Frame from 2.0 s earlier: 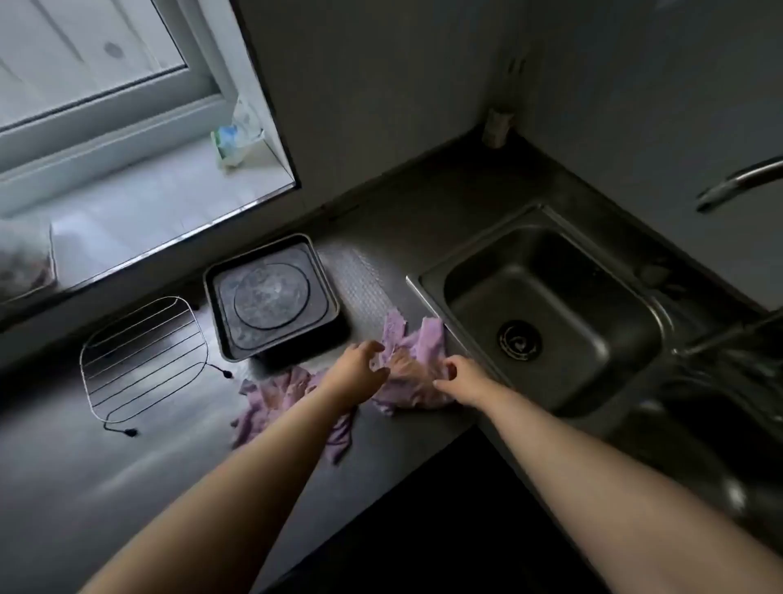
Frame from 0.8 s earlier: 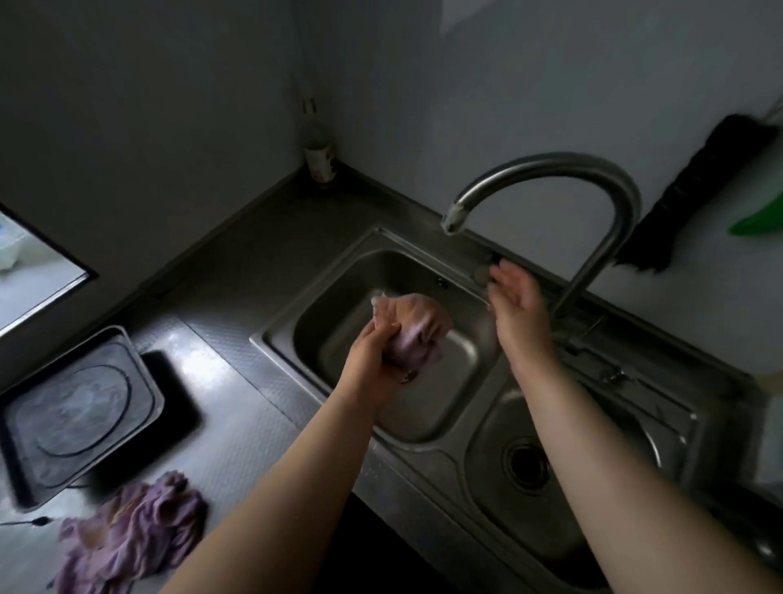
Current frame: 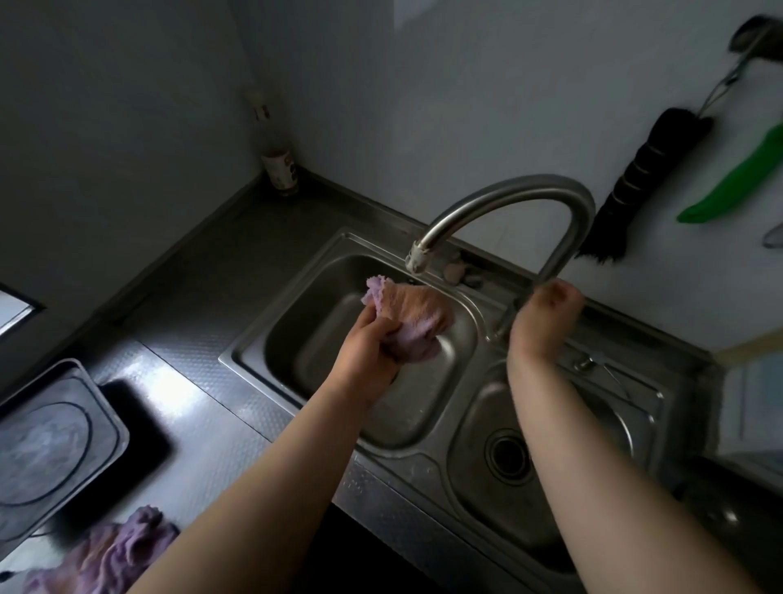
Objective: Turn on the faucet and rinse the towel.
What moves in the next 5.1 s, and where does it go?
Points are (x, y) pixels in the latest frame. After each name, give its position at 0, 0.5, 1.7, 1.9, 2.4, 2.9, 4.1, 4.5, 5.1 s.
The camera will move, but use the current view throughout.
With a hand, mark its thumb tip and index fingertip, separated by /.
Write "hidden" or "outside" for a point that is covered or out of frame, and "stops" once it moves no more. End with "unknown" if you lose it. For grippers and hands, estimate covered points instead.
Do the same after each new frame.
purple stained towel: (410, 317) (418, 312) (408, 326) (403, 329) (390, 334) (410, 323) (407, 336) (408, 304) (402, 299)
left hand: (403, 325)/(400, 288) (407, 321)/(406, 286) (397, 305)/(398, 290) (384, 297)/(380, 288) (368, 273)/(380, 269) (378, 272)/(397, 305) (400, 297)/(412, 320) (376, 275)/(399, 285) (363, 256)/(384, 273)
right hand: (543, 286)/(548, 277) (569, 315)/(573, 313) (411, 303)/(410, 291) (407, 306)/(419, 306) (406, 310)/(417, 293) (421, 273)/(415, 293) (427, 260)/(409, 277) (422, 250)/(400, 269) (402, 247)/(405, 264)

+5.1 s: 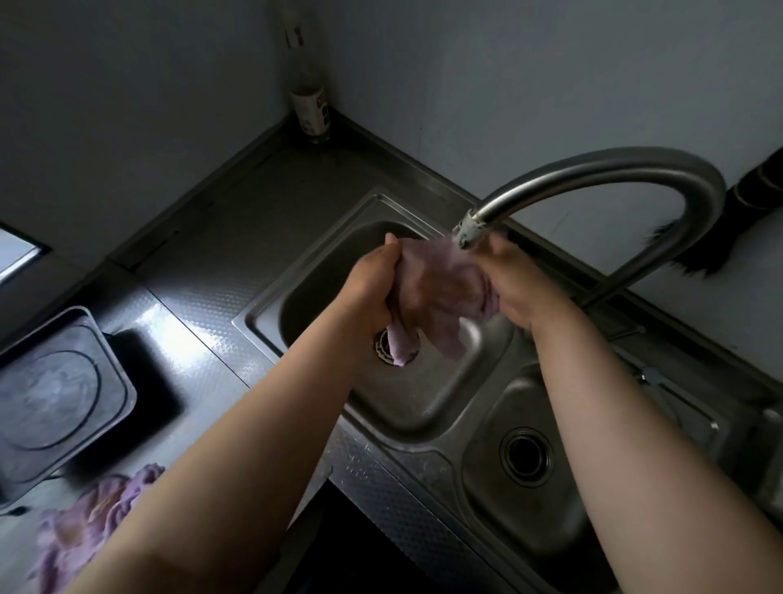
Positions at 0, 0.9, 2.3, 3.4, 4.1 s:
purple stained towel: (438, 291) (427, 365) (432, 343) (424, 316) (443, 355)
left hand: (397, 234)/(419, 254) (421, 272)/(439, 290) (416, 276)/(438, 300) (416, 280)/(421, 291) (430, 277)/(444, 294)
right hand: (449, 235)/(447, 249) (430, 265)/(422, 284) (422, 270)/(425, 295) (452, 300)/(445, 296) (434, 260)/(429, 291)

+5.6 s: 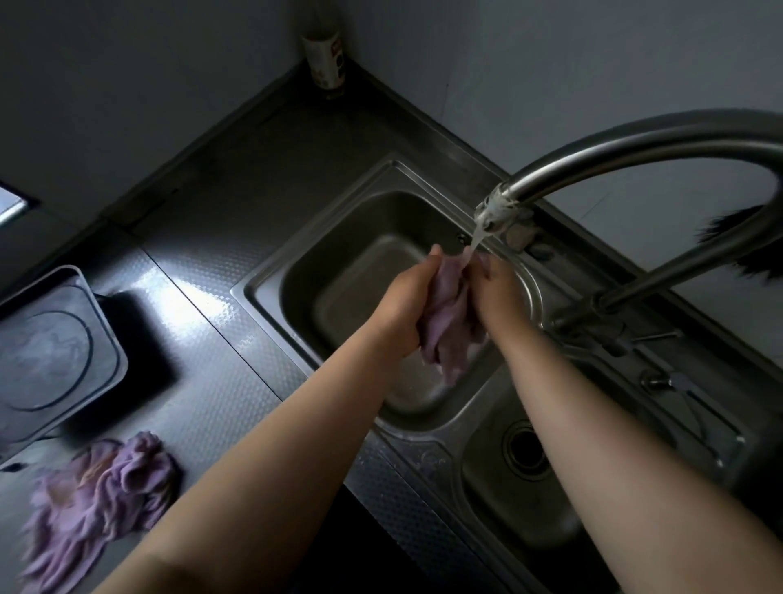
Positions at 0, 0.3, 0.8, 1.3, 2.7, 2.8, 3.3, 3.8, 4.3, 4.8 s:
purple stained towel: (449, 312) (443, 289) (441, 340) (450, 316) (466, 315) (456, 328) (439, 303) (452, 340) (453, 319) (414, 304)
left hand: (441, 253)/(468, 276) (407, 255)/(422, 277) (438, 248)/(455, 280) (438, 256)/(450, 273) (461, 323)/(483, 285) (463, 323)/(488, 282) (407, 250)/(421, 270) (443, 249)/(466, 269) (459, 267)/(476, 292) (398, 227)/(413, 243)
right hand: (471, 245)/(458, 267) (482, 244)/(461, 263) (442, 246)/(432, 273) (471, 249)/(474, 267) (488, 262)/(472, 290) (474, 270)/(451, 284) (466, 276)/(466, 287) (458, 243)/(444, 267) (458, 241)/(452, 266) (456, 327)/(457, 317)

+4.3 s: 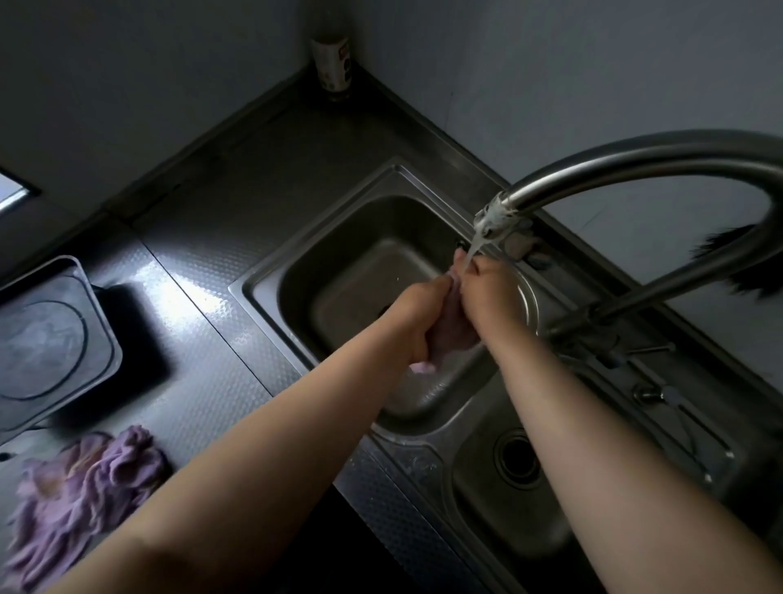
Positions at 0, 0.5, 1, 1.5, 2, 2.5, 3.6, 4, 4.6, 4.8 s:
purple stained towel: (449, 325) (410, 307) (435, 305) (439, 306) (432, 290) (462, 344) (432, 302) (435, 295) (452, 334) (430, 320)
left hand: (456, 273)/(473, 298) (398, 231)/(412, 247) (400, 275)/(405, 282) (435, 299)/(424, 294) (400, 214)/(415, 232) (451, 267)/(463, 272) (394, 229)/(415, 256) (383, 259)/(407, 283) (447, 266)/(459, 298) (433, 260)/(453, 288)
right hand: (457, 247)/(450, 271) (451, 332)/(452, 322) (461, 290)/(467, 289) (480, 242)/(458, 266) (477, 307)/(463, 309) (461, 250)/(449, 272) (443, 311)/(445, 317) (466, 254)/(441, 267) (448, 251)/(438, 270) (434, 258)/(423, 279)

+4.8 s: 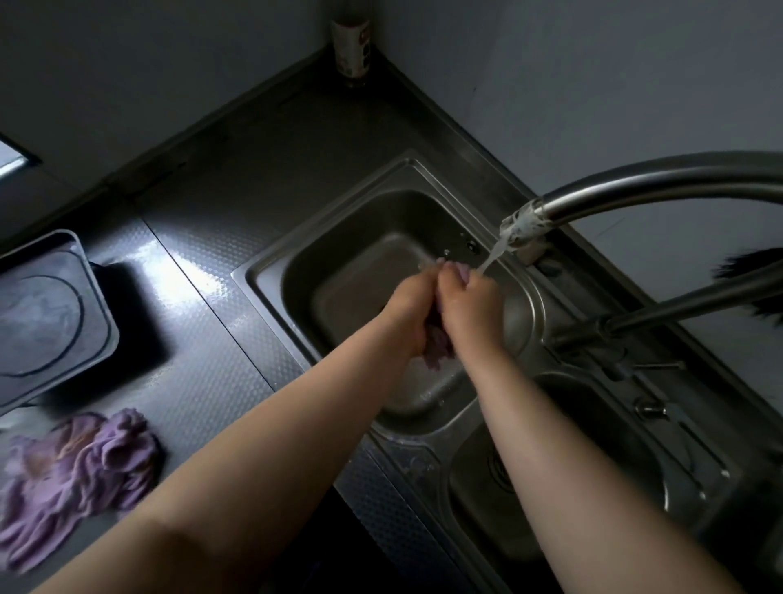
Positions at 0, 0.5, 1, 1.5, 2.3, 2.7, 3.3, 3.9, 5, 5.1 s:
purple stained towel: (438, 325) (450, 314) (456, 303) (444, 361) (438, 305) (445, 306) (454, 339) (456, 343) (442, 324) (449, 338)
left hand: (445, 263)/(464, 294) (426, 278)/(437, 281) (423, 276)/(438, 280) (446, 267)/(463, 284) (425, 226)/(422, 249) (434, 308)/(433, 303) (456, 268)/(465, 290) (456, 280)/(469, 309) (448, 266)/(469, 271) (459, 265)/(481, 283)
right hand: (448, 262)/(434, 282) (460, 306)/(449, 304) (508, 268)/(477, 270) (454, 273)/(442, 296) (445, 324)/(450, 301) (485, 280)/(467, 291) (463, 265)/(450, 289) (463, 261)/(448, 284) (439, 280)/(428, 254) (457, 264)/(439, 262)

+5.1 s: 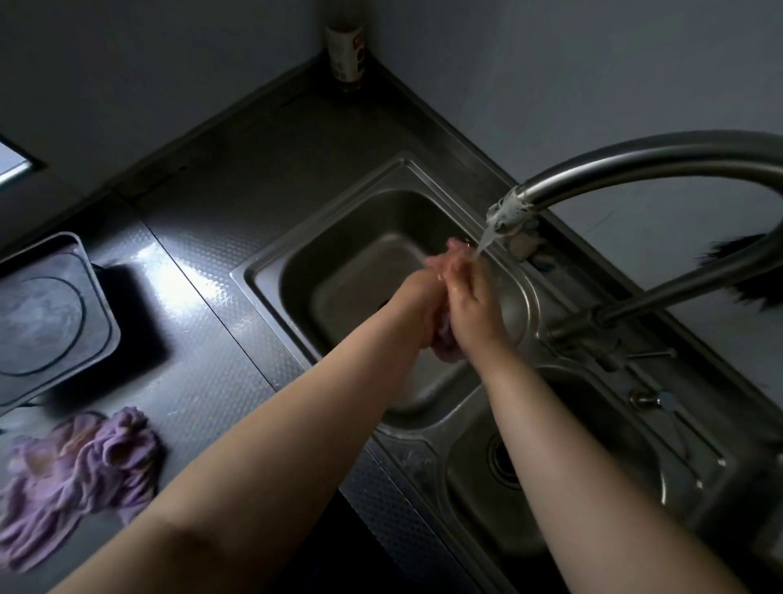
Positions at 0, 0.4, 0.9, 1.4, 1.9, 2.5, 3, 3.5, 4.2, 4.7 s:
purple stained towel: (445, 328) (455, 314) (444, 319) (427, 300) (438, 291) (475, 277) (441, 291) (458, 300) (454, 290) (452, 291)
left hand: (454, 257)/(476, 274) (454, 280)/(462, 305) (459, 270)/(476, 311) (421, 257)/(442, 280) (426, 246)/(411, 266) (440, 256)/(464, 289) (429, 271)/(449, 278) (457, 273)/(463, 313) (463, 272)/(466, 314) (404, 304)/(393, 269)
right hand: (451, 255)/(434, 254) (472, 246)/(464, 255) (464, 236)/(442, 276) (449, 278)/(463, 242) (453, 295)/(453, 289) (502, 221)/(474, 221) (430, 302)/(417, 271) (468, 242)/(459, 261) (461, 240)/(447, 261) (523, 241)/(484, 264)

